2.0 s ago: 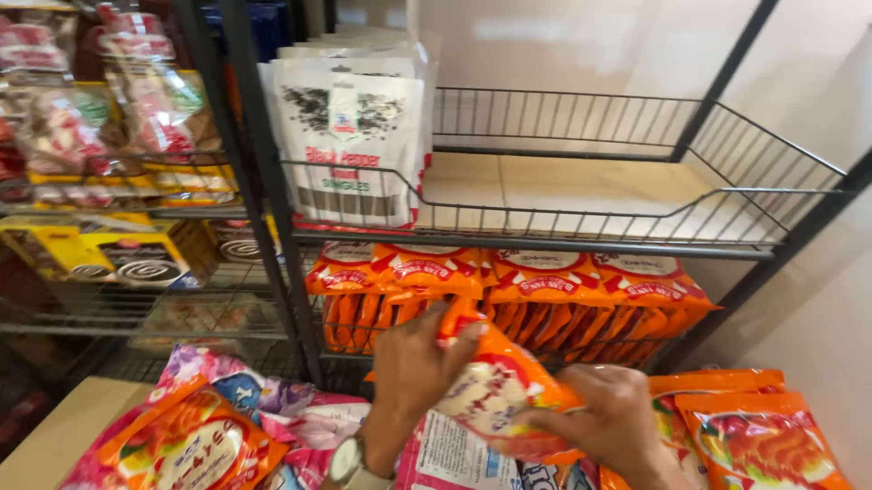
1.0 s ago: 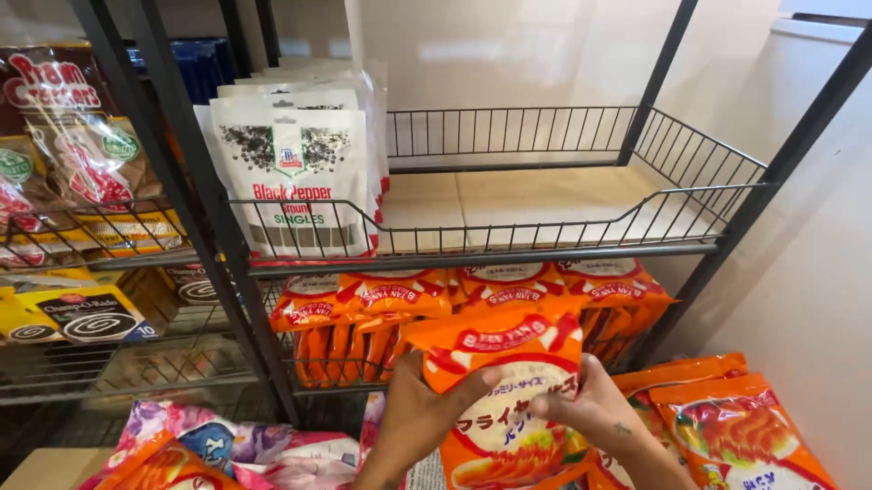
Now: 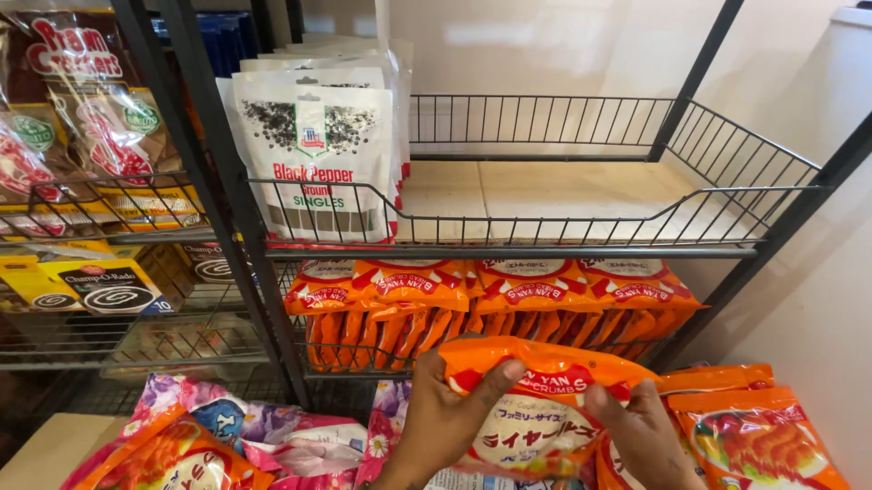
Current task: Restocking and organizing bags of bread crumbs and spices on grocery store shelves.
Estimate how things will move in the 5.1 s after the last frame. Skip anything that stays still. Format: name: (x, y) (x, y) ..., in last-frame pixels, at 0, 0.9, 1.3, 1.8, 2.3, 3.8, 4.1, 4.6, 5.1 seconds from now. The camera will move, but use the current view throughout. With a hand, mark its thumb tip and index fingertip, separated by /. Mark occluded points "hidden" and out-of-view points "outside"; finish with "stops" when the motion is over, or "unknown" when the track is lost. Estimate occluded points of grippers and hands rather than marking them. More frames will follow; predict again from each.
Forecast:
orange bread crumb bag: (540, 415) (543, 365) (564, 352) (568, 343) (539, 337) (525, 442) (528, 417) (552, 319) (540, 275)
left hand: (513, 368)/(503, 361) (532, 382)/(523, 353) (531, 397)/(519, 364) (520, 397)/(509, 365) (506, 394)/(503, 354) (494, 457)/(526, 420) (461, 372)/(504, 369) (392, 313)/(469, 329) (275, 301)/(354, 306)
right hand: (589, 400)/(586, 380) (547, 398)/(559, 349) (550, 397)/(545, 358) (544, 403)/(548, 363) (548, 422)/(544, 359) (627, 407)/(557, 398) (610, 402)/(575, 365) (622, 330)/(597, 318) (545, 272)/(543, 277)

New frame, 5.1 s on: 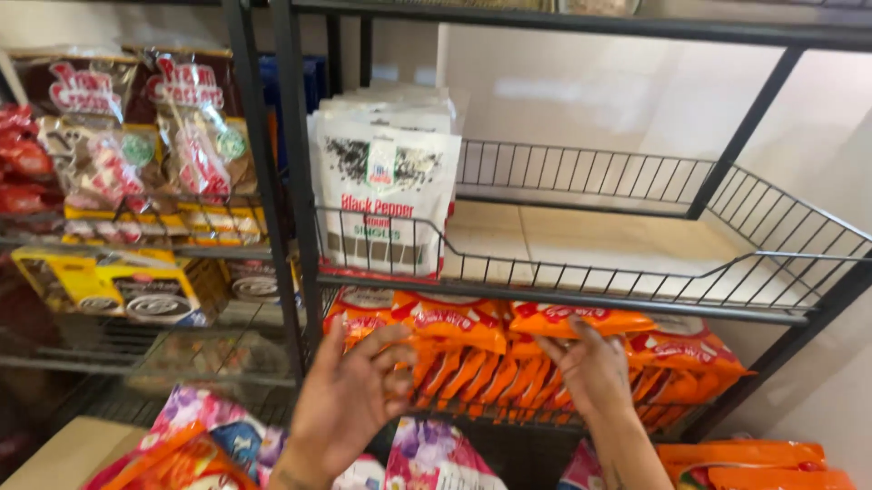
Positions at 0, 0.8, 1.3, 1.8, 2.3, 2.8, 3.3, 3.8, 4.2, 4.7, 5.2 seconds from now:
orange bread crumb bag: (579, 320) (562, 326) stops
orange bread crumb bag: (184, 470) (184, 470) outside outside (218, 469) (376, 363) (524, 437) (525, 488) (524, 417) outside (552, 436)
left hand: (336, 320)/(407, 332) (203, 368)/(224, 374) (234, 478)/(197, 437) outside (203, 437)/(197, 420) (323, 367)/(314, 321) (355, 376)/(345, 355) outside (479, 426)/(485, 387) outside (517, 436)/(516, 405)
right hand: (585, 317)/(583, 322) (539, 408)/(518, 386) (411, 483)/(397, 476) outside outside/(415, 487) outside/(436, 441) (569, 464)/(572, 410) (572, 479)/(570, 414) outside/(545, 429) outside (581, 465)/(577, 400)

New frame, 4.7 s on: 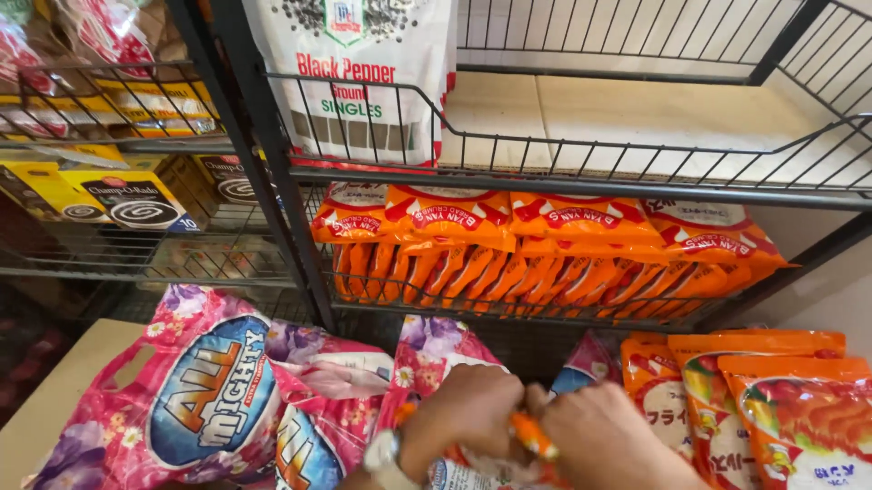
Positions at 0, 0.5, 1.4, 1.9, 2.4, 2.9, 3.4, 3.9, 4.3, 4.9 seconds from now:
orange bread crumb bag: (529, 433) (558, 342) (552, 385) (574, 369) (620, 361) (739, 333) (726, 240) (731, 222) stops
orange bread crumb bag: (807, 425) (807, 425) (807, 425) (807, 425) (807, 425) (807, 425) (807, 425) (807, 425) (815, 453) (782, 468)
left hand: (522, 466)/(512, 407) (517, 340)/(516, 306) (538, 336)/(536, 299) (528, 426)/(541, 362) (557, 377)/(550, 386) (678, 359)/(690, 336) (694, 280)/(697, 249) (650, 292)/(666, 275) (551, 286)/(557, 276) (533, 288)/(541, 277)
right hand: (552, 450)/(548, 392) (588, 370)/(588, 300) (595, 340)/(585, 321) (611, 329)/(610, 312) (730, 283)/(684, 283) (857, 270)/(763, 265) (818, 288)/(785, 262) (853, 299)/(822, 275) (772, 409)/(824, 362) (748, 415)/(802, 398)

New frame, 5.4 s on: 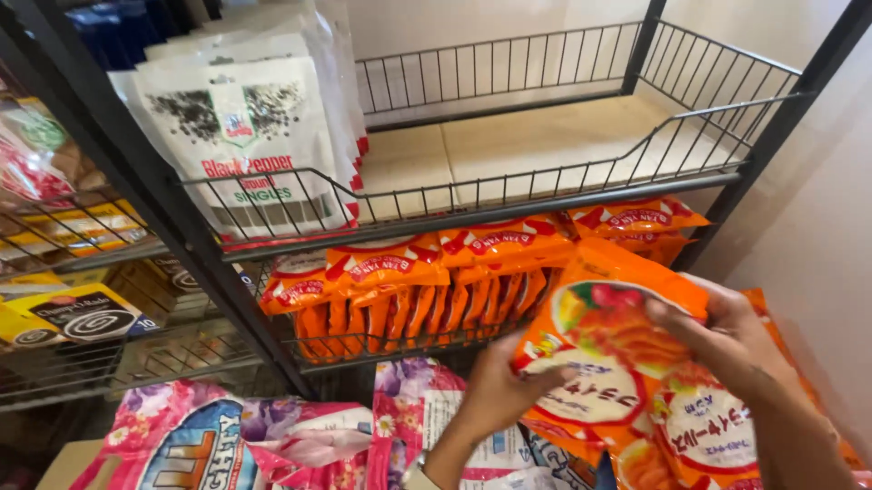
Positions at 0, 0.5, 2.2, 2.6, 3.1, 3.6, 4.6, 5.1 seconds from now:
orange bread crumb bag: (602, 351) (566, 388) (417, 292) (463, 313) (472, 303) (463, 309) (460, 335) (485, 348)
left hand: (573, 377)/(559, 337) (555, 397)/(513, 357) (440, 352)/(414, 296) (436, 280)/(437, 278) (447, 280)/(435, 271) (392, 263)/(407, 273) (467, 272)/(456, 286) (503, 369)/(495, 318)
right hand: (657, 311)/(651, 302) (624, 383)/(619, 346) (523, 314)/(520, 273) (489, 282)/(494, 275) (506, 249)/(498, 266) (513, 243)/(522, 280) (483, 369)/(526, 331) (510, 351)/(539, 322)

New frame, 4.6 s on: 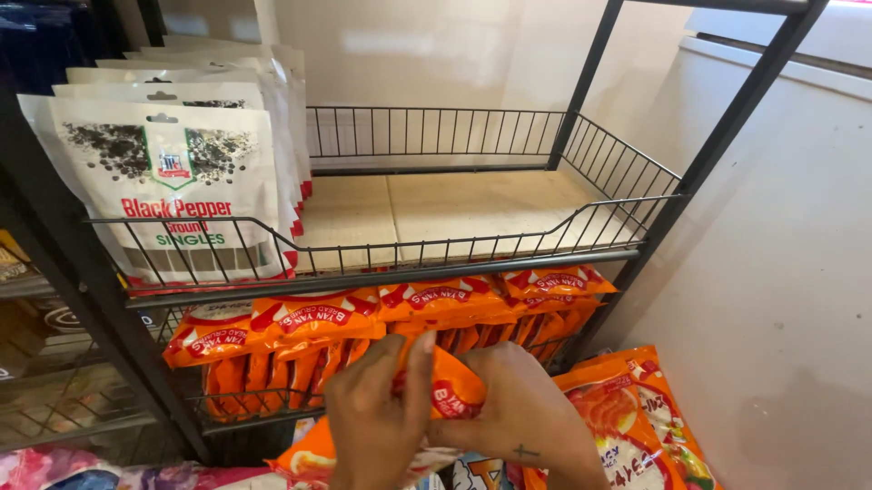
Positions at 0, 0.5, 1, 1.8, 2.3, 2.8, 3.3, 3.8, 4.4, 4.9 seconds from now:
orange bread crumb bag: (416, 415) (440, 427) (400, 365) (414, 363) (438, 347) (448, 317) (456, 323) (475, 333) (373, 338) (320, 361)
left hand: (418, 337)/(404, 350) (450, 440)/(441, 382) (386, 336)/(372, 312) (412, 352)/(390, 325) (417, 360)/(412, 337) (424, 366)/(423, 347) (416, 383)/(418, 346) (424, 402)/(429, 380) (334, 329)/(330, 310) (230, 357)/(217, 308)
right hand: (430, 440)/(471, 396) (457, 420)/(484, 387) (458, 357)/(489, 266) (440, 368)/(440, 329) (455, 356)/(452, 322) (476, 347)/(476, 304) (468, 374)/(464, 316) (488, 392)/(491, 317) (422, 393)/(416, 367) (411, 410)/(396, 358)

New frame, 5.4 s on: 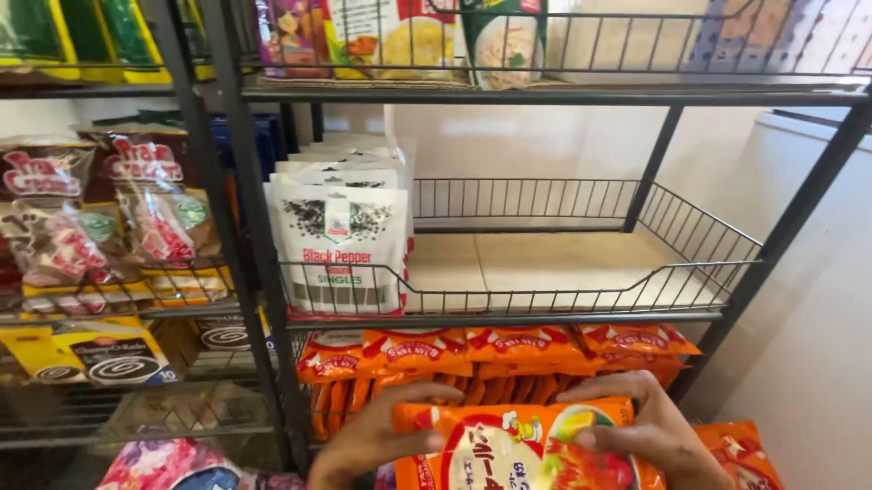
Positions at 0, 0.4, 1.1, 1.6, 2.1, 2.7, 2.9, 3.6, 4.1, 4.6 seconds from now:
orange bread crumb bag: (518, 449) (478, 434) (399, 363) (423, 347) (420, 348) stops
orange bread crumb bag: (729, 460) (729, 460) (729, 460) (729, 460) (729, 460) outside outside outside (559, 401) (562, 391)
left hand: (439, 443)/(453, 403) (391, 395)/(411, 381) (338, 363)/(349, 355) (386, 350)/(380, 332) (393, 348)/(350, 329) (402, 367)/(390, 386) (434, 382)/(423, 376) (518, 461)/(514, 417) (543, 394)/(538, 375) (553, 403)/(512, 357)
right hand: (589, 436)/(571, 398) (564, 360)/(532, 365) (523, 371)/(510, 329) (484, 403)/(475, 367) (477, 405)/(480, 362) (698, 449)/(715, 430) (701, 485)/(712, 456) (670, 454)/(645, 424) (629, 370)/(629, 335) (590, 409)/(593, 361)

